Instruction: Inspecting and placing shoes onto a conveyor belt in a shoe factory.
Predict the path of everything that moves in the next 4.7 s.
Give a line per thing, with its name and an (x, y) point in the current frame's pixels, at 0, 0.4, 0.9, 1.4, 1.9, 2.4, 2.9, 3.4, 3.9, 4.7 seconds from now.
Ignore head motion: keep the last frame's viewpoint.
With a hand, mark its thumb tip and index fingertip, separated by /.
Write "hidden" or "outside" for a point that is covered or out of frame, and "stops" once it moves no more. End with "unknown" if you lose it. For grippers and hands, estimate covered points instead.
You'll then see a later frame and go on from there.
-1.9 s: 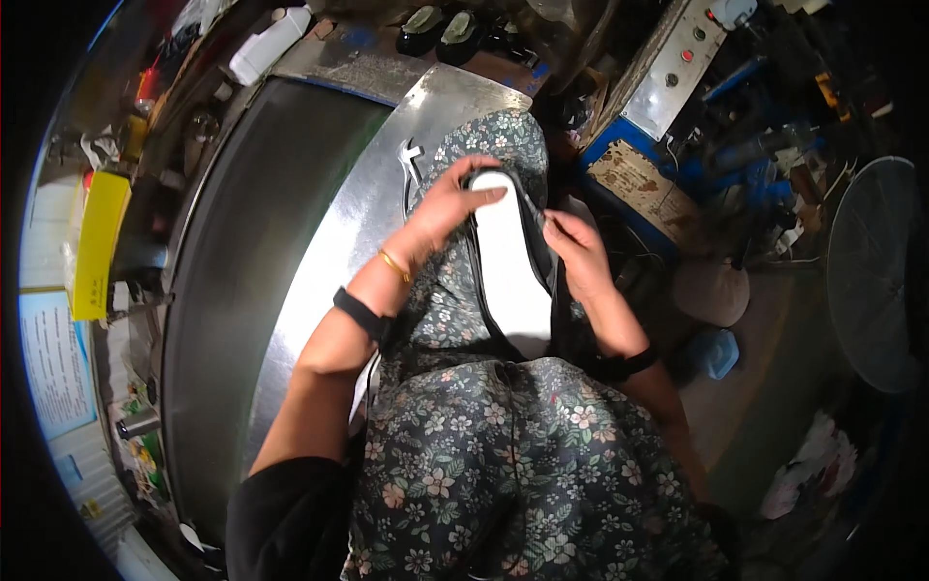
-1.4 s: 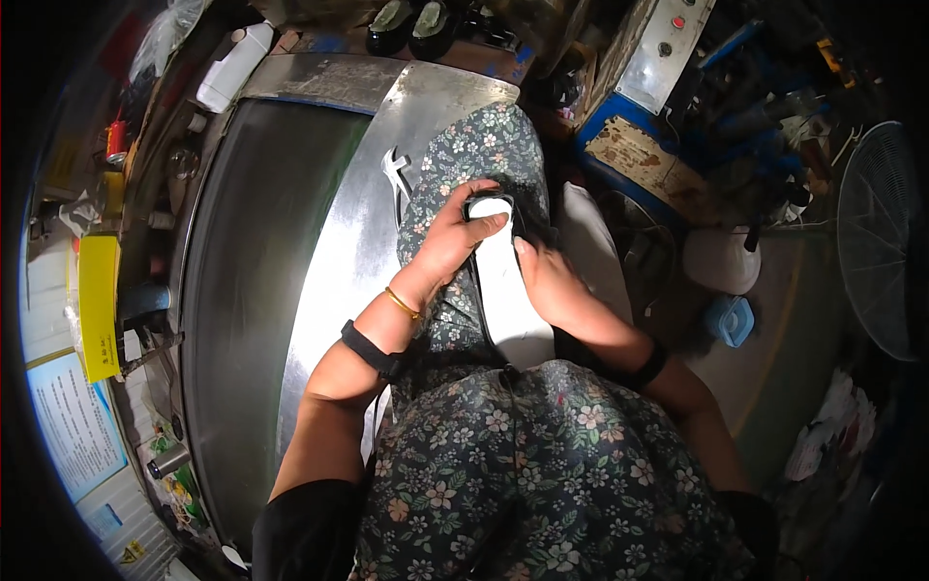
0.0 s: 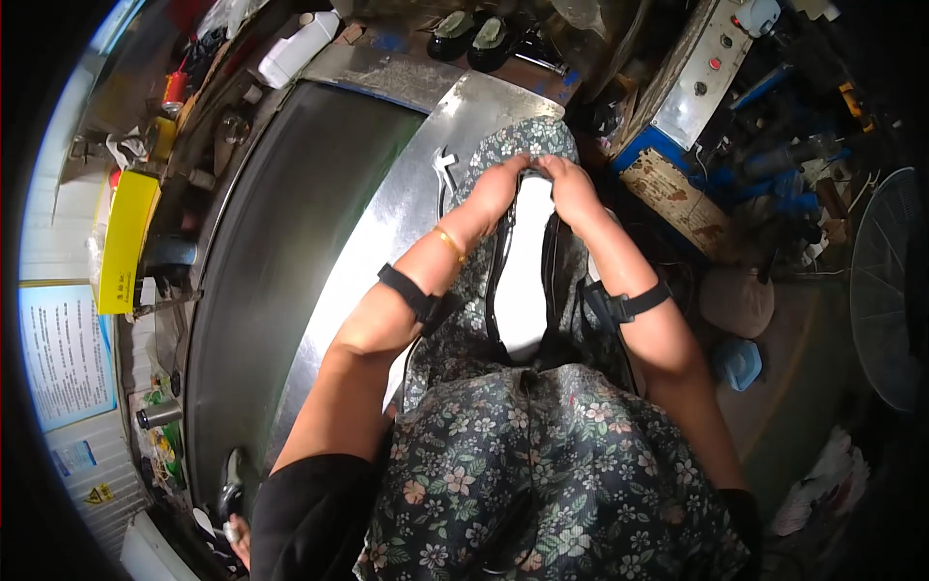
black shoe with white insole bottom: (523, 266) (492, 268) (716, 161) (846, 158) (842, 146) (845, 150) (830, 157) (832, 128) (846, 113) (873, 180)
left hand: (520, 158)/(527, 176) (444, 176)/(467, 181) (528, 283)/(534, 256) (527, 289)/(530, 270) (525, 282)/(529, 266) (533, 279)/(536, 265) (535, 281)/(537, 267) (527, 283)/(529, 269) (526, 281)/(530, 269) (513, 286)/(520, 275)
right hand: (543, 161)/(535, 172) (508, 249)/(517, 211) (736, 234)/(759, 179) (849, 175)/(860, 145) (848, 177)/(857, 149) (850, 185)/(862, 156) (828, 167)/(845, 142) (827, 137)/(841, 119) (832, 116)/(845, 111) (703, 153)/(709, 152)

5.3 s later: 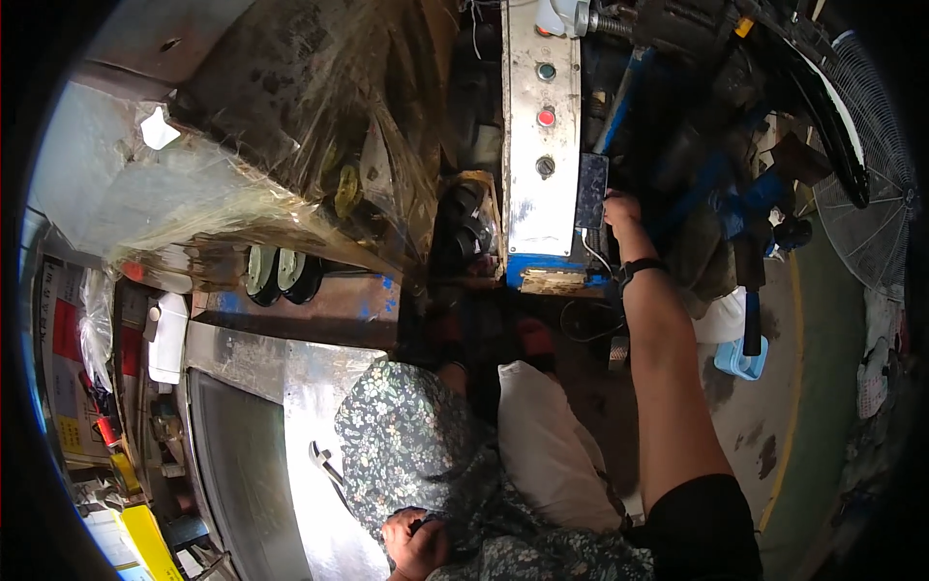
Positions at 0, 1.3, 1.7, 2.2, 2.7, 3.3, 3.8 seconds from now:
black shoe with white insole bottom: (827, 119) (779, 117) (786, 170) outside (246, 488) (239, 291) (242, 289)
left hand: (440, 525)/(443, 525) (444, 531)/(442, 520) (449, 546)/(452, 537) (329, 563)/(387, 539) (234, 505)/(251, 481) (245, 306)/(225, 293) (241, 329)/(229, 311)
right hand: (609, 194)/(608, 188) (788, 179)/(816, 122) (777, 293)/(840, 238) (484, 578)/outside (453, 500)/(427, 492) (521, 457)/(514, 447) (512, 457)/(507, 448)

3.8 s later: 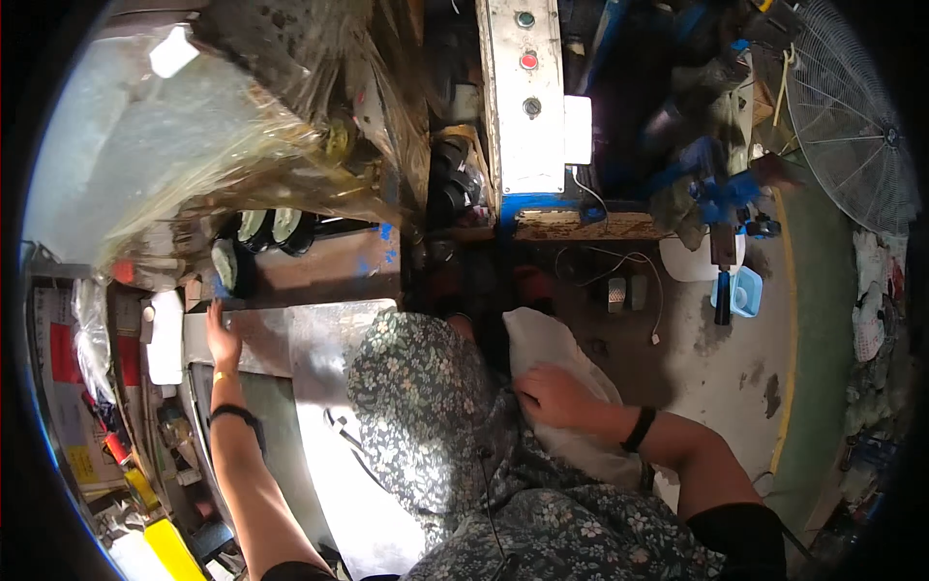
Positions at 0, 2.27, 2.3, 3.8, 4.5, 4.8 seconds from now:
black shoe with white insole bottom: hidden outside outside (480, 504) (454, 515) (461, 508)
left hand: (232, 315)/(218, 299) (424, 522)/(437, 485) (430, 528)/(432, 483) (456, 443)/(430, 409) (434, 498)/(411, 467) (387, 405)/(429, 392)
right hand: (528, 400)/(522, 391) (458, 550)/(442, 522) (458, 538)/(439, 504) (481, 442)/(492, 413) (466, 483)/(469, 434) (436, 368)/(435, 364)

